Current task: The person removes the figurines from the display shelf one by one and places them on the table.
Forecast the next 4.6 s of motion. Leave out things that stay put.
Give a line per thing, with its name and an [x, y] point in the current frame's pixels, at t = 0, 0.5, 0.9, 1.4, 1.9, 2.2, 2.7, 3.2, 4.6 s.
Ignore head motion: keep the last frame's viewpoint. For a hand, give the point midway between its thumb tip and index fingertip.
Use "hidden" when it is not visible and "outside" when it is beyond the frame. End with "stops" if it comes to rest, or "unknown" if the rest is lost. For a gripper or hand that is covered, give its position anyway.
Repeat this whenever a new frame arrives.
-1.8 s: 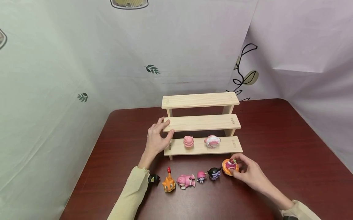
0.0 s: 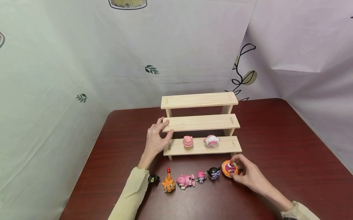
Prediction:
right hand: [230, 171] [229, 171] [231, 171] [234, 164] [233, 155] [229, 149] [222, 145] [217, 142] [210, 142]

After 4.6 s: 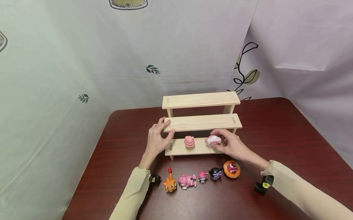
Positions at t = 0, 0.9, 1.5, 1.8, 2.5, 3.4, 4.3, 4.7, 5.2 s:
pink and white figurine: [213, 141] [215, 141] [219, 142] [222, 144] [229, 145] [239, 150] [247, 155] [248, 159] [249, 163]
right hand: [211, 142] [212, 142] [216, 144] [220, 145] [227, 148] [237, 151] [245, 156] [245, 160] [247, 164]

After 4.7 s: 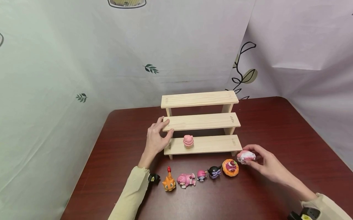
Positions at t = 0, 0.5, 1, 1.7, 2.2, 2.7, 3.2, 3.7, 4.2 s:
pink and white figurine: [246, 157] [248, 161] [247, 164] stops
right hand: [244, 158] [245, 162] [245, 165] [245, 166] [245, 166] [246, 166] [252, 164] [249, 157] [235, 149]

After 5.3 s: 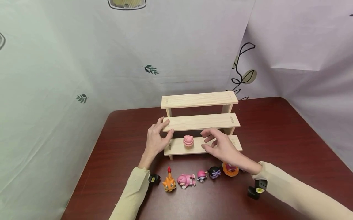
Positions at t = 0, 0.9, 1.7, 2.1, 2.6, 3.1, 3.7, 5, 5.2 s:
small pink figurine: [189, 141] [189, 141] [189, 140] [189, 141] [191, 139] [197, 139] [206, 138] [227, 141] [231, 141]
right hand: [200, 142] [189, 142] [184, 142] [184, 142] [187, 141] [193, 141] [201, 140] [224, 144] [228, 144]

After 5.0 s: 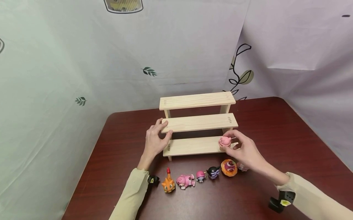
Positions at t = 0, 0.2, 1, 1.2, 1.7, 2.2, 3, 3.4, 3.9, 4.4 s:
small pink figurine: [225, 141] [229, 141] [243, 143] [245, 144] [251, 145] [256, 149] [259, 156] [259, 157] [260, 159] [261, 160]
right hand: [222, 144] [226, 143] [239, 145] [242, 146] [248, 148] [253, 151] [257, 157] [258, 158] [259, 160] [259, 161]

